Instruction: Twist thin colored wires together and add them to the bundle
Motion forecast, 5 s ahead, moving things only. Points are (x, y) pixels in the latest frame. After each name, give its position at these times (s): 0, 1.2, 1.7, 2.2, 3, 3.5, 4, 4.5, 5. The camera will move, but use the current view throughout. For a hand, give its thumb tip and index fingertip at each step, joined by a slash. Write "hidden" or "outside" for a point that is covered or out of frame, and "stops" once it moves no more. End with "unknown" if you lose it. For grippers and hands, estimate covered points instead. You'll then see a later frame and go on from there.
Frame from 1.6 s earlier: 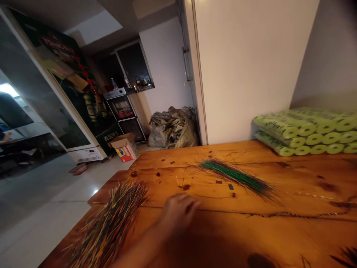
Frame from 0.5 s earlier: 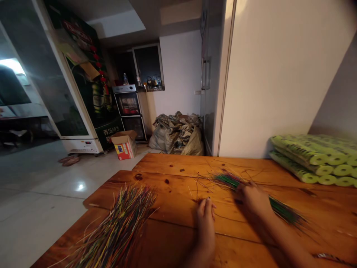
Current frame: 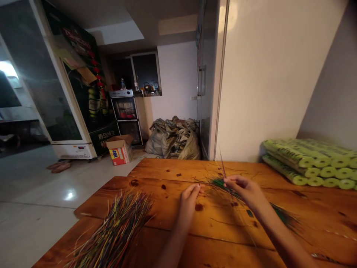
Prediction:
thin yellow and purple wire strands: (229, 190) (209, 196) (206, 195) (204, 192) (208, 192) stops
left hand: (199, 183)/(204, 188) (196, 176)/(196, 174) (185, 171)/(185, 168) (187, 172)/(187, 170) (199, 177)/(198, 177) (200, 179)/(193, 180) (202, 179)/(199, 172) stops
right hand: (226, 179)/(225, 182) (210, 200)/(212, 206) (211, 204)/(214, 209) (211, 204)/(215, 210) (215, 198)/(216, 205) (214, 199)/(217, 207) stops

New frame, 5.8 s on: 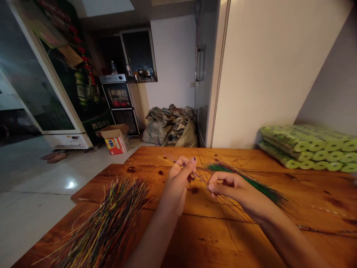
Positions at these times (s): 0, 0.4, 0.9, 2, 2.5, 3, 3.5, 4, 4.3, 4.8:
thin yellow and purple wire strands: (202, 179) (201, 182) (175, 167) (203, 194) (206, 184) (190, 165) (182, 160) (180, 158) (183, 160) (184, 161)
left hand: (196, 159)/(193, 166) (191, 156)/(197, 168) (150, 147)/(153, 155) (205, 166)/(205, 183) (206, 170)/(213, 169) (185, 155)/(188, 154) (179, 154)/(181, 152) (177, 153)/(179, 151) (183, 154)/(185, 152) (185, 156)/(186, 154)
right hand: (208, 185)/(212, 192) (206, 186)/(210, 193) (228, 177)/(228, 179) (200, 200)/(198, 222) (205, 187)/(203, 208) (209, 179)/(204, 188) (215, 165)/(206, 164) (217, 167)/(210, 163) (219, 166)/(211, 161) (221, 165)/(213, 161)

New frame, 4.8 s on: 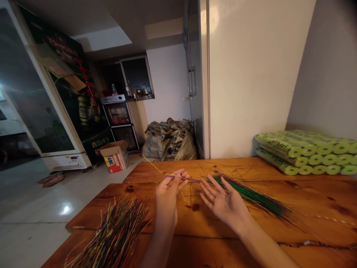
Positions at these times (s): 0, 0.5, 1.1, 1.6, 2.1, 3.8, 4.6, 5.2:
thin yellow and purple wire strands: (180, 178) (181, 180) (182, 180) (187, 183) (207, 209) (210, 209) stops
left hand: (180, 173)/(181, 171) (187, 175)/(188, 174) (188, 177)/(193, 176) (194, 180)/(198, 179) (217, 213)/(225, 220) (209, 204)/(209, 202) stops
right hand: (218, 178)/(209, 175) (214, 184)/(206, 176) (211, 187)/(205, 177) (210, 183)/(202, 181) (203, 196)/(199, 201) outside outside unknown

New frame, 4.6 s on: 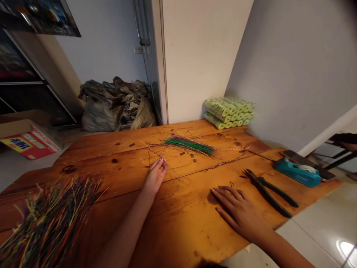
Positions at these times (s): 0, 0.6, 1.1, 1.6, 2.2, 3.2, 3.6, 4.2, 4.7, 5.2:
thin yellow and purple wire strands: (164, 162) (165, 161) (167, 162) (160, 162) (161, 163) (161, 169) (160, 166) stops
left hand: (162, 160)/(163, 156) (163, 160)/(163, 157) (165, 161)/(166, 159) (160, 161)/(162, 161) (161, 162)/(163, 164) (162, 168)/(160, 167) (161, 165)/(160, 164) (160, 164)/(164, 163) (159, 164)/(163, 163) (160, 165)/(161, 165)
right hand: (220, 209)/(211, 191) (243, 261)/(226, 245) (213, 194)/(205, 191) (163, 161)/(161, 162) (164, 163)/(163, 161) (164, 167)/(164, 162) (163, 166)/(163, 161) (164, 164)/(165, 159) (165, 164)/(166, 159) (166, 164)/(163, 162)

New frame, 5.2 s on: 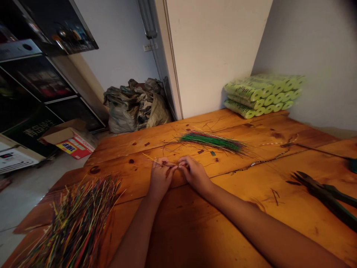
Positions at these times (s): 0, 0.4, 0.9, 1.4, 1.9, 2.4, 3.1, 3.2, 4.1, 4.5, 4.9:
thin yellow and purple wire strands: (176, 165) (175, 166) (175, 166) (176, 166) (176, 165) (177, 165) (176, 164) (176, 164) (176, 165) (169, 162) (172, 163)
left hand: (176, 166)/(177, 166) (176, 164)/(177, 167) (174, 165)/(176, 166) (175, 165)/(177, 166) (175, 165)/(177, 166) (175, 166)/(178, 167) (175, 164)/(177, 165) (175, 164)/(177, 165) (175, 164)/(176, 165) (167, 159)/(167, 155) (172, 162)/(171, 162)
right hand: (182, 166)/(178, 163) (180, 167)/(176, 164) (179, 166)/(178, 169) (180, 167)/(178, 168) (180, 165)/(180, 159) (179, 163)/(180, 171) (179, 167)/(181, 166) (179, 167)/(181, 167) (180, 166)/(180, 166) (180, 164)/(179, 171) (180, 165)/(179, 171)

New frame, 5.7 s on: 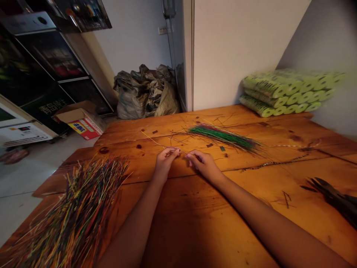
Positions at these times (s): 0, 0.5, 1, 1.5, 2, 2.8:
left hand: (180, 151)/(179, 151) (179, 150)/(178, 150) (174, 148)/(175, 147) (176, 148)/(176, 149) (183, 152)/(184, 152) (186, 145)/(189, 144)
right hand: (189, 155)/(188, 162) (188, 155)/(187, 162) (188, 156)/(187, 161) (188, 156)/(188, 163) (190, 154)/(188, 160) (191, 148)/(187, 159)

